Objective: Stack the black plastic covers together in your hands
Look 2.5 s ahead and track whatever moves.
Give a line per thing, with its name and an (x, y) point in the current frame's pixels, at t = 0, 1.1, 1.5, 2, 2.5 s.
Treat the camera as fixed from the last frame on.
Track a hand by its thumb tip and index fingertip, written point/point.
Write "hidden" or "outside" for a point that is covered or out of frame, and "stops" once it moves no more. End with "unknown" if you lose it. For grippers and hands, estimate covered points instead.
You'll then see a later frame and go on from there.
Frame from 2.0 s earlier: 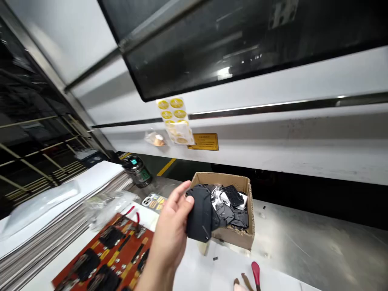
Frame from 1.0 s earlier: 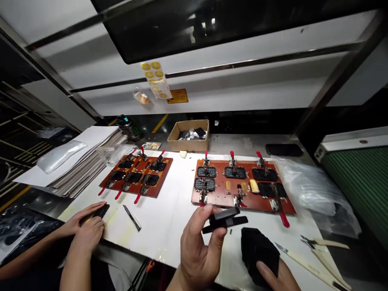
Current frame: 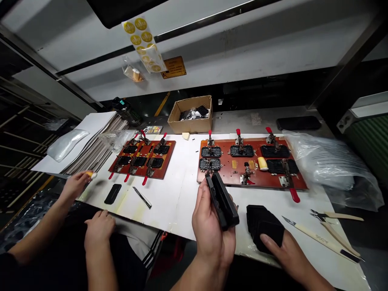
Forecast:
stack of black plastic covers: (222, 200) (227, 206) (249, 217) (262, 218) (269, 222)
thick stack of black plastic covers: (264, 228) (272, 236) (268, 226) (282, 228) (290, 228)
left hand: (209, 185)/(212, 179) (220, 195)/(213, 185) (239, 208)/(241, 196) (257, 225)/(252, 201) (258, 229)/(259, 207)
right hand: (261, 233)/(260, 214) (272, 252)/(257, 220) (266, 235)/(259, 209) (288, 222)/(264, 215) (299, 219)/(274, 218)

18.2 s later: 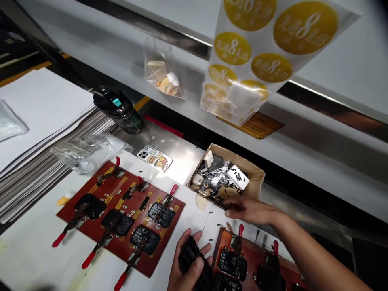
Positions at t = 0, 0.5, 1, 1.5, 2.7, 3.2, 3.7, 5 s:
stack of black plastic covers: (194, 260) outside hidden hidden hidden hidden hidden hidden
left hand: (195, 252)/(188, 233) (211, 287)/(195, 250) unknown
right hand: (227, 212)/(221, 206) outside/(219, 266) unknown

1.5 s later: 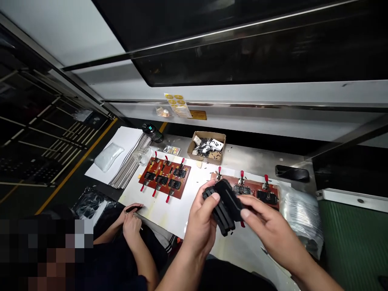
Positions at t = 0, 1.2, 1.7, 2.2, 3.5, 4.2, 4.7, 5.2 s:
stack of black plastic covers: (222, 207) (223, 230) (232, 241) (240, 253) (238, 238) (257, 257) (257, 258) (255, 251)
single black plastic cover: (230, 199) (262, 217) (244, 240) hidden hidden hidden hidden hidden
left hand: (217, 191)/(214, 182) (220, 207)/(222, 201) (226, 216)/(231, 211) (244, 233)/(244, 221) (212, 219)/(219, 210) (247, 275)/(222, 229) (249, 278)/(228, 231) (244, 270)/(227, 225)
right hand: (241, 209)/(233, 196) (261, 227)/(259, 214) (255, 254)/(242, 235) outside/(249, 257) (241, 252)/(243, 229) (267, 280)/(262, 236) (271, 290)/(275, 231) (267, 281)/(271, 222)

